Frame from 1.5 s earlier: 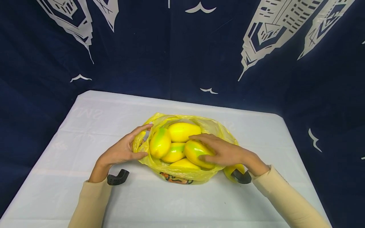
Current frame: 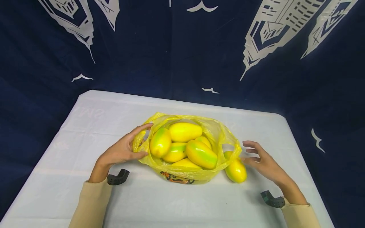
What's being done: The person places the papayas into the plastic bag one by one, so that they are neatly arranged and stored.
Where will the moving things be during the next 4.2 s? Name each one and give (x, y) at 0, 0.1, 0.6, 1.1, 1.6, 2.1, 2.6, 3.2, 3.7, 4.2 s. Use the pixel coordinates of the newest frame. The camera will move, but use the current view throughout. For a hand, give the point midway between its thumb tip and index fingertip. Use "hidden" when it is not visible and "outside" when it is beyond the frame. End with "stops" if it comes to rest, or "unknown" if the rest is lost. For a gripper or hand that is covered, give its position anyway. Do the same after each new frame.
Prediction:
yellow papaya with green streak: (235, 168) (235, 168) (234, 168) (235, 168) (240, 168) (250, 165) (257, 153) (255, 146) (255, 142) (247, 133)
right hand: (246, 150) (244, 152) (238, 159) (235, 164) (241, 163) (248, 158) (257, 147) (256, 141) (256, 137) (247, 130)

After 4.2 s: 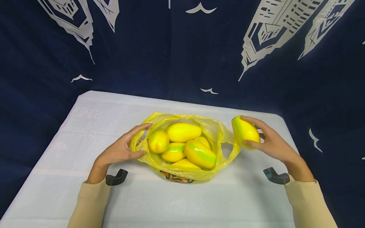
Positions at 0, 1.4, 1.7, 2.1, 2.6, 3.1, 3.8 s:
yellow papaya with green streak: (246, 133) (210, 129) (208, 130) (204, 133) (204, 132) (204, 131) (206, 130)
right hand: (245, 130) (209, 128) (207, 130) (205, 132) (205, 131) (206, 131) (209, 129)

